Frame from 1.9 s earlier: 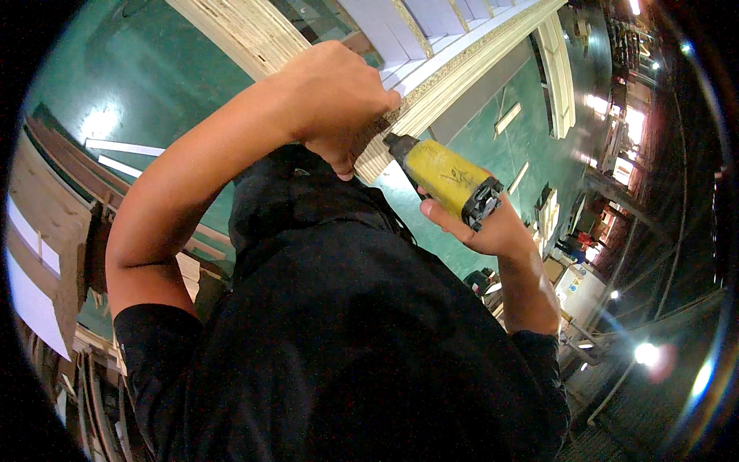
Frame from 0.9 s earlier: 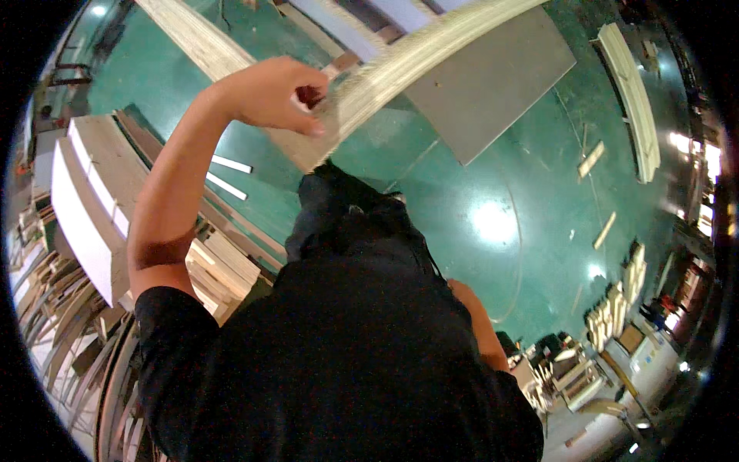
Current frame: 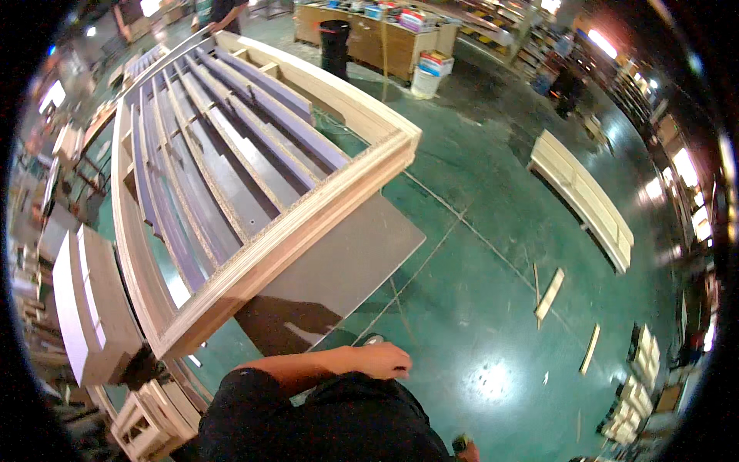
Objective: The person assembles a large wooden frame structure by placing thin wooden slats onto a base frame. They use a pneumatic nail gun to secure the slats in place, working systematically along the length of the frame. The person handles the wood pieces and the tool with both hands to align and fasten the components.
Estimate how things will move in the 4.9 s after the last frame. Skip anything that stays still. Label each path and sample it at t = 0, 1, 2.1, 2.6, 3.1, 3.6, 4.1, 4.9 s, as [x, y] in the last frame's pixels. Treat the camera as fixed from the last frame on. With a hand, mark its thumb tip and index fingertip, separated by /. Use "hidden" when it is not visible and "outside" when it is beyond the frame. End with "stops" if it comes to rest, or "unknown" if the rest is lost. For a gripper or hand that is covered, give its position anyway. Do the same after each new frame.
yellow and black pneumatic nail gun: [462, 444] [481, 174] [480, 174] [476, 179] [476, 186] [479, 181] [480, 186] [483, 173]
left hand: [404, 377]/[398, 372] [492, 226]/[485, 226] [392, 147]/[369, 135] [388, 147]/[369, 134] [388, 145]/[368, 132] [389, 149]/[368, 135] [390, 149]/[367, 134] [399, 159]/[383, 150]
right hand: [454, 442]/[463, 433] [485, 183]/[482, 169] [479, 179]/[477, 183] [476, 180]/[473, 182] [479, 186]/[477, 190] [478, 181]/[477, 185] [485, 191]/[479, 190] [484, 175]/[480, 177]

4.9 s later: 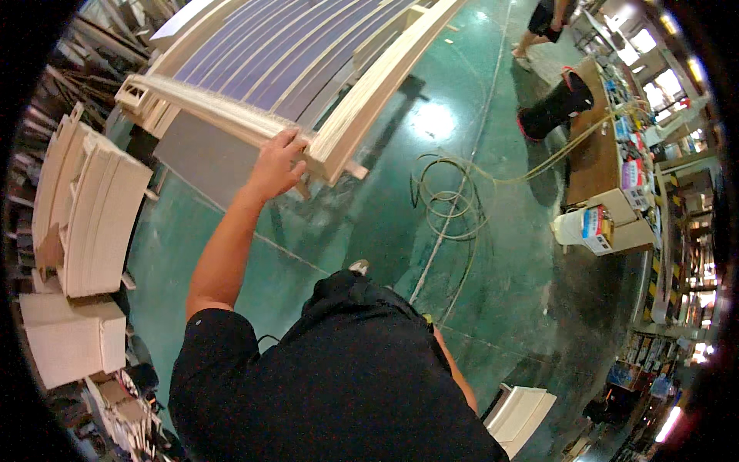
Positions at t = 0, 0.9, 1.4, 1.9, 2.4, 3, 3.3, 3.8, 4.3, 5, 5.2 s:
yellow and black pneumatic nail gun: [428, 321] [414, 323] [408, 321] [411, 320] [412, 315] [418, 316] stops
left hand: [301, 166]/[303, 144] [309, 177]/[290, 148] [294, 175]/[281, 155] [299, 174]/[281, 152] [303, 173]/[285, 152] [309, 173]/[287, 152] stops
right hand: [425, 322]/[423, 317] [416, 323]/[413, 322] [399, 324]/[402, 317] [402, 323]/[404, 317] [407, 317]/[407, 315] [412, 320]/[412, 315] [414, 324]/[414, 313] [414, 313]/[410, 315] [419, 309]/[413, 313] [409, 323]/[414, 314] [418, 312]/[413, 311]

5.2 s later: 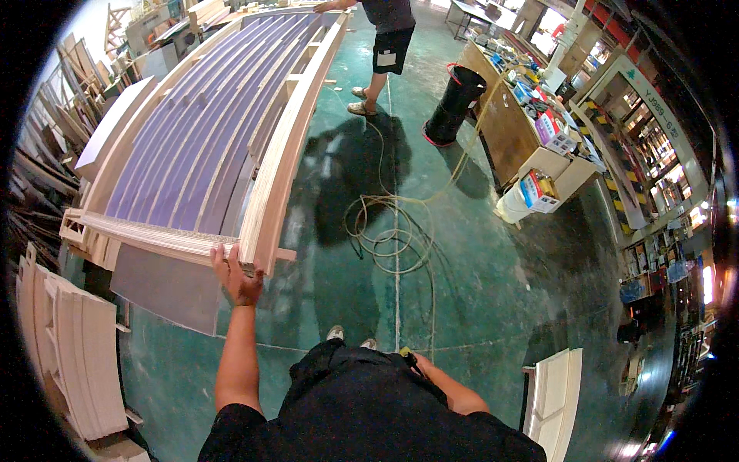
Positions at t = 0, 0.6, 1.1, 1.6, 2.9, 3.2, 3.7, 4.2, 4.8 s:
yellow and black pneumatic nail gun: [408, 356] [407, 354] [403, 363] [382, 363] [297, 281] [254, 257] [246, 238] [243, 237] [252, 247]
left hand: [257, 261]/[235, 246] [260, 262]/[234, 246] [250, 268]/[235, 248] [232, 261]/[227, 246] [212, 264]/[216, 236] [213, 267]/[218, 235] [216, 265]/[220, 235] [221, 265]/[222, 238] [244, 268]/[247, 255]
right hand: [404, 354]/[400, 355] [404, 358]/[401, 356] [398, 376]/[400, 369] [376, 375]/[380, 373] [283, 301]/[289, 281] [255, 271]/[250, 251] [243, 255]/[244, 240] [242, 253]/[242, 239] [254, 264]/[252, 249]

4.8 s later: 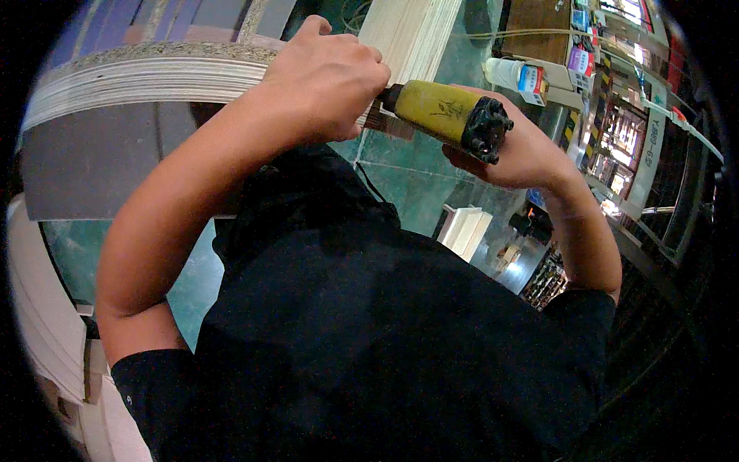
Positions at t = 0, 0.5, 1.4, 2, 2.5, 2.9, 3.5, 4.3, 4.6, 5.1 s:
yellow and black pneumatic nail gun: [445, 113] [443, 106] [423, 186] [390, 193] [418, 130] [406, 134] [390, 140] [377, 145] [385, 146] [394, 148]
left hand: [346, 106]/[358, 84] [344, 116]/[360, 81] [352, 90]/[346, 60] [335, 68]/[326, 57] [290, 8]/[268, 4] [245, 2]/[228, 1] [233, 10]/[212, 7] [237, 3]/[216, 2] [229, 4]/[207, 3] outside
right hand: [453, 153]/[445, 119] [451, 149]/[442, 112] [406, 202]/[406, 190] [388, 199]/[387, 200] [411, 140]/[412, 136] [391, 153]/[391, 151] [387, 153]/[384, 152] [372, 152]/[372, 144] [380, 150]/[378, 144] [391, 148]/[386, 147]

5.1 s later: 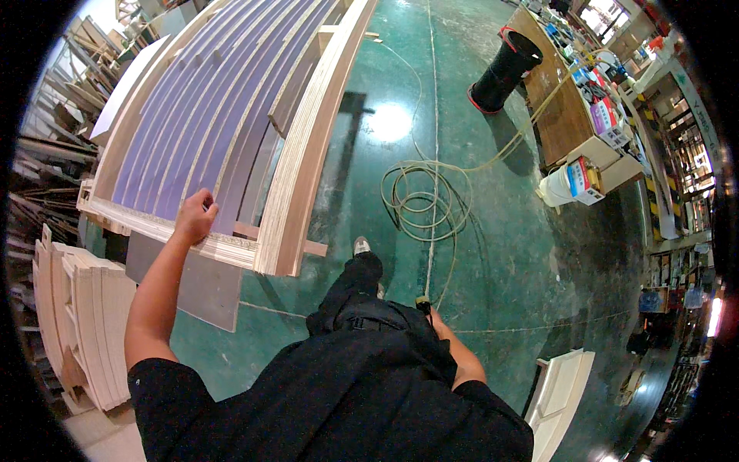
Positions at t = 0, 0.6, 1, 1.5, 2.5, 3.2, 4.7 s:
yellow and black pneumatic nail gun: [423, 305] [424, 304] [424, 305] [432, 297] [441, 196] [446, 155] [453, 142]
left hand: [215, 206]/[209, 204] [213, 207]/[206, 206] [213, 206]/[205, 210] [192, 210]/[188, 219] [313, 118]/[302, 94] [317, 77]/[303, 52] [331, 49]/[318, 38]
right hand: [419, 306]/[415, 306] [416, 308]/[415, 306] [420, 311]/[421, 307] [426, 303]/[425, 300] [438, 207]/[443, 202] [443, 163]/[444, 159] [457, 141]/[461, 150]

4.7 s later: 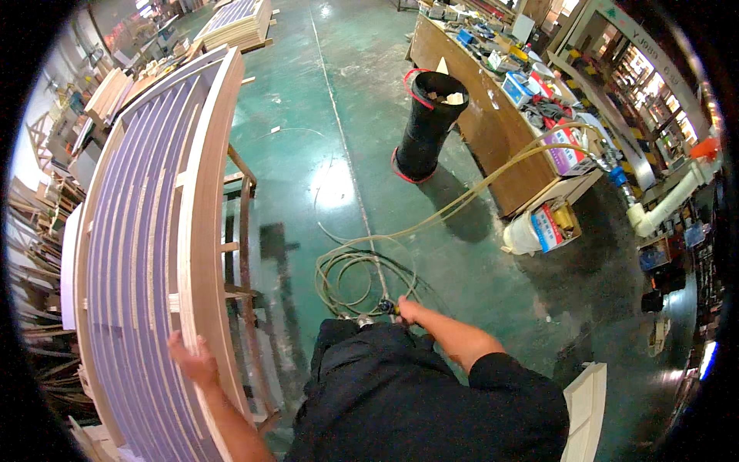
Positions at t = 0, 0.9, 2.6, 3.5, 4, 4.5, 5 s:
yellow and black pneumatic nail gun: [389, 307] [317, 345] [318, 342] [315, 341] [322, 343] [295, 339] [287, 330]
long yellowish air hose: [365, 281] [368, 279] [392, 286] [372, 279] [369, 278] [365, 276] [363, 274]
left hand: [199, 337]/[178, 330] [313, 351]/[298, 342] [309, 343]/[294, 334] [312, 341]/[297, 330] [321, 347]/[306, 333] [295, 340]/[279, 329] [287, 331]/[273, 329]
right hand: [393, 306]/[401, 311] [358, 343]/[354, 328] [368, 343]/[362, 333] [370, 340]/[365, 329] [375, 341]/[368, 337] [387, 338]/[388, 329] [403, 282]/[408, 273]

